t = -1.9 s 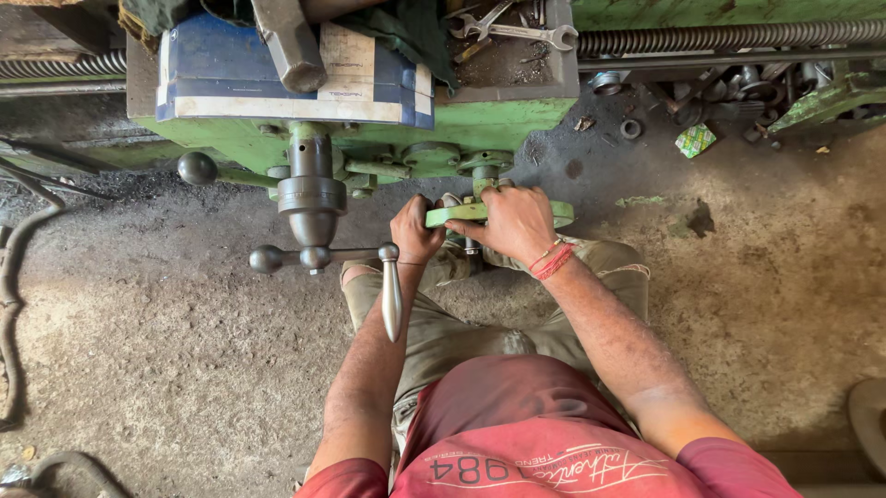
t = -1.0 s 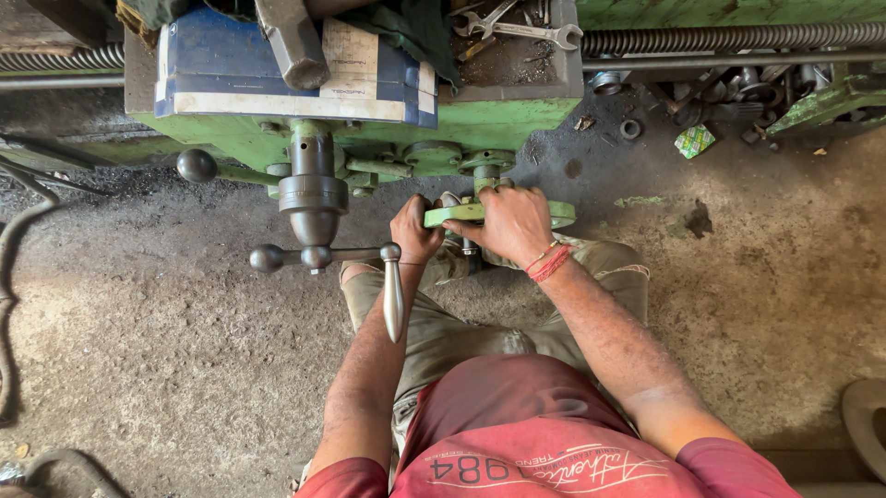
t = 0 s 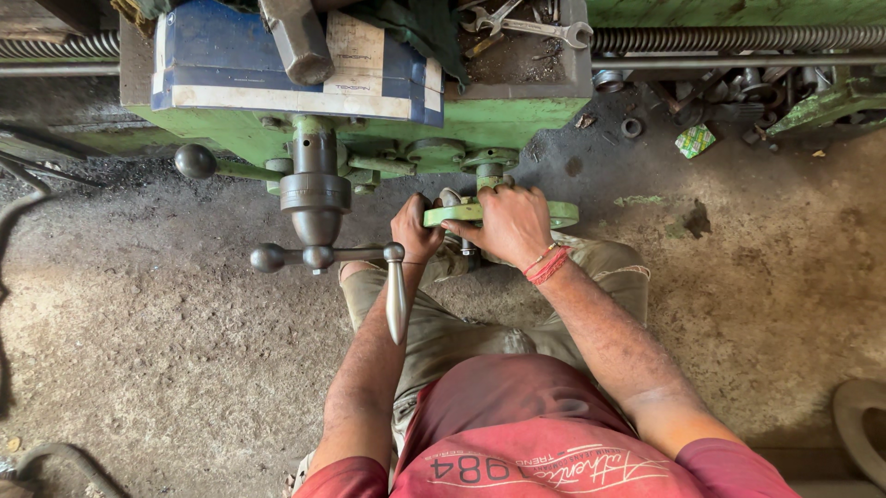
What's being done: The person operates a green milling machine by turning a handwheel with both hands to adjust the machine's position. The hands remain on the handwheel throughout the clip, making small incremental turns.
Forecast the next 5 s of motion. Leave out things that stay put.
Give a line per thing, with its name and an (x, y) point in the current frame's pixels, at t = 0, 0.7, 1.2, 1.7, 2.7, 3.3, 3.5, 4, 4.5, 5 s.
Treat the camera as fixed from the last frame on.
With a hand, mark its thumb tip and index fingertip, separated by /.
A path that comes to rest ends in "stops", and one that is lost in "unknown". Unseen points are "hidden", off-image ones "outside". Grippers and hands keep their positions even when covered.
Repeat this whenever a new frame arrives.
right hand: (446, 229)/(489, 214) (444, 229)/(487, 216) (444, 228)/(484, 214) (447, 229)/(484, 214) (489, 228)/(519, 205) (485, 227)/(518, 208) (484, 227)/(519, 205) (482, 228)/(509, 202) (478, 228)/(512, 205) (478, 228)/(506, 202)

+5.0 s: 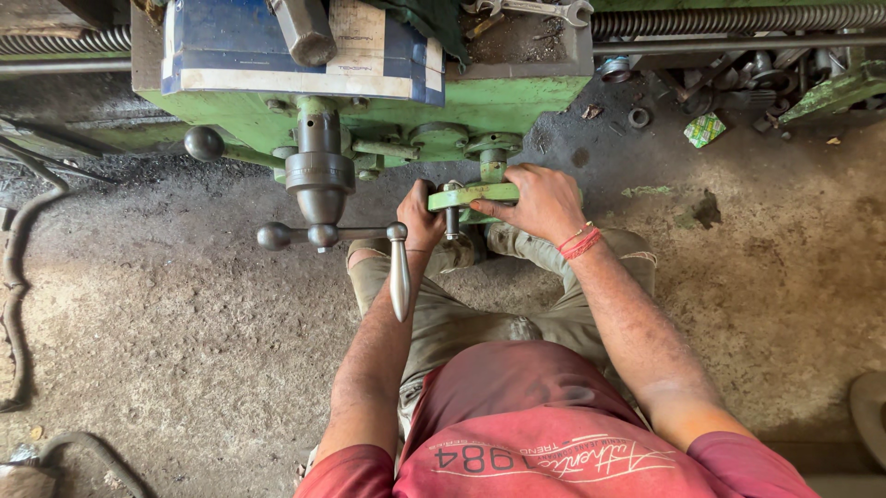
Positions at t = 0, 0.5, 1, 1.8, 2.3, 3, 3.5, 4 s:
right hand: (473, 210)/(502, 185) (471, 210)/(506, 188) (469, 211)/(504, 188) (465, 210)/(504, 190) (463, 211)/(499, 186) (459, 211)/(496, 190) stops

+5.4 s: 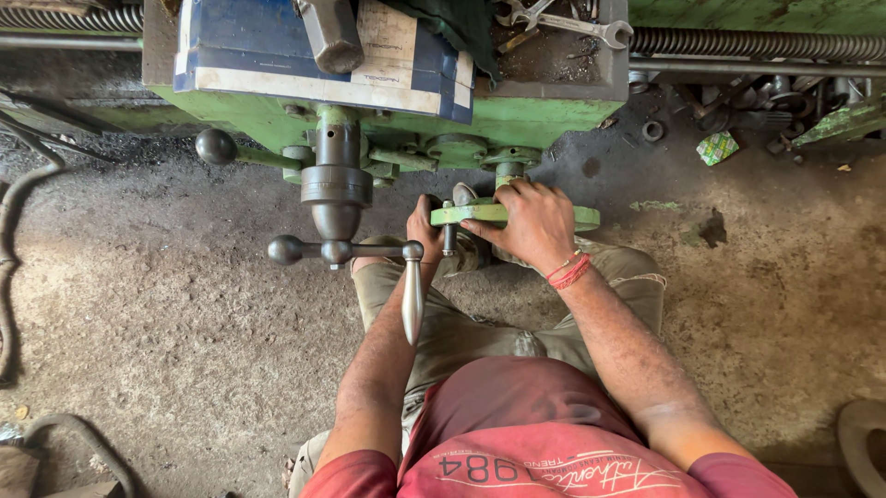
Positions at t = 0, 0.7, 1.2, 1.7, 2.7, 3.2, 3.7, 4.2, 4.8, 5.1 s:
green handwheel: (515, 216) (515, 219) (517, 218) (526, 220) (521, 225) (534, 219) (530, 218) stops
left hand: (451, 215)/(438, 207) (452, 216)/(437, 208) (453, 215)/(437, 207) (445, 244)/(436, 196) (458, 210)/(447, 187) (470, 202)/(455, 204) (467, 202)/(452, 208) stops
right hand: (463, 227)/(501, 206) (461, 228)/(498, 206) (461, 230)/(498, 207) (464, 217)/(495, 192) (451, 227)/(476, 187) (504, 232)/(533, 208) (527, 231)/(557, 212) (525, 229)/(556, 212) stops

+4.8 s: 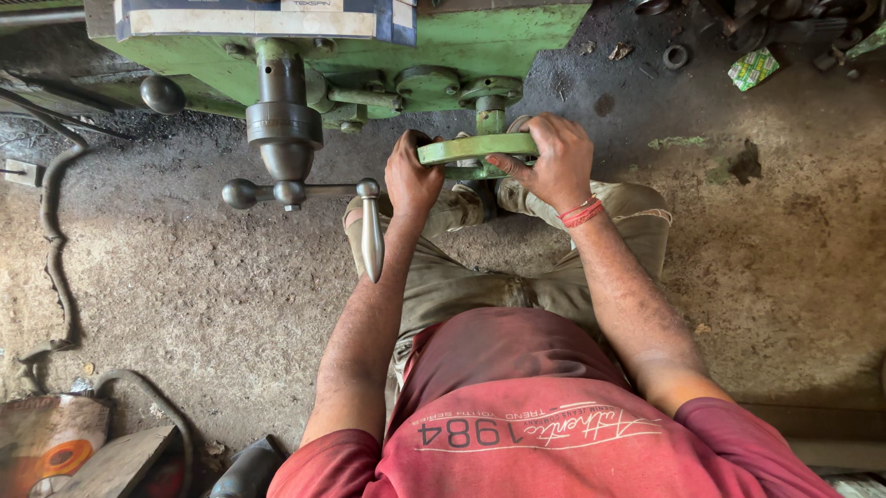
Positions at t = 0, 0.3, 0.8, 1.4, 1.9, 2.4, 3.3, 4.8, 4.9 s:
right hand: (484, 158)/(521, 137) (482, 159)/(521, 138) (482, 158)/(521, 135) (488, 151)/(520, 131) (484, 152)/(517, 133) (482, 152)/(514, 132) (472, 155)/(507, 137) stops

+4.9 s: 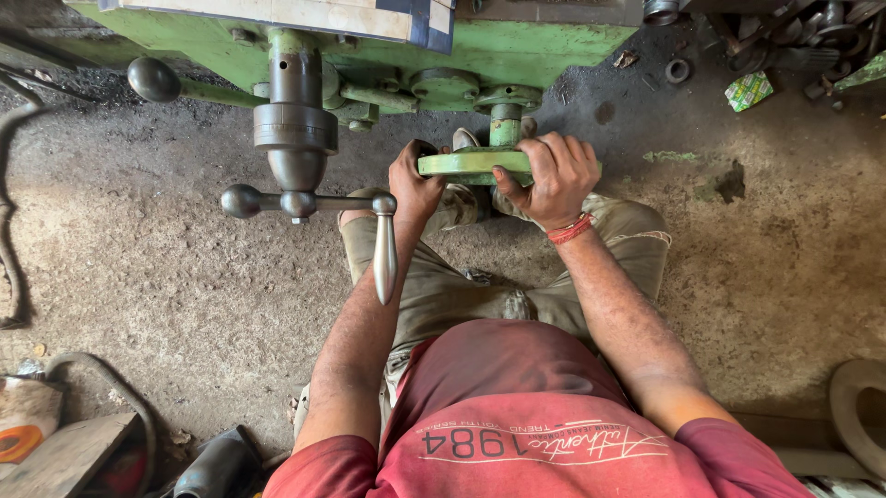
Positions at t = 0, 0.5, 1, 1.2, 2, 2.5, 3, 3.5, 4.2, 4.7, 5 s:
right hand: (491, 170)/(524, 148) (490, 168)/(522, 149) (487, 167)/(521, 148) (486, 167)/(519, 149) (484, 167)/(516, 150) (481, 167)/(512, 149) (478, 165)/(508, 149) (475, 166)/(505, 149) (473, 163)/(500, 149) stops

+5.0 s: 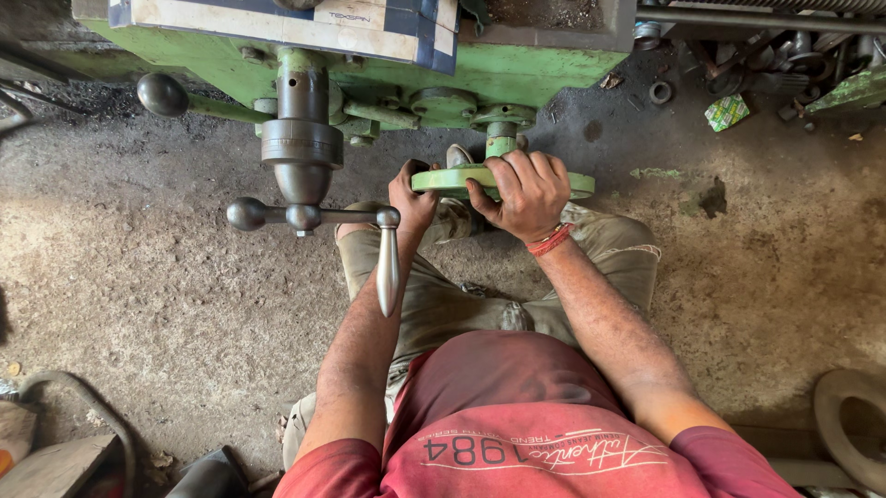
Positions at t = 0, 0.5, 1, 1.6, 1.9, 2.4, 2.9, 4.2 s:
right hand: (467, 176)/(493, 164) (465, 176)/(491, 163) (463, 178)/(488, 162) (462, 178)/(484, 163) (460, 179)/(482, 162) (458, 179)/(479, 161) (456, 178)/(477, 162) (452, 178)/(470, 163)

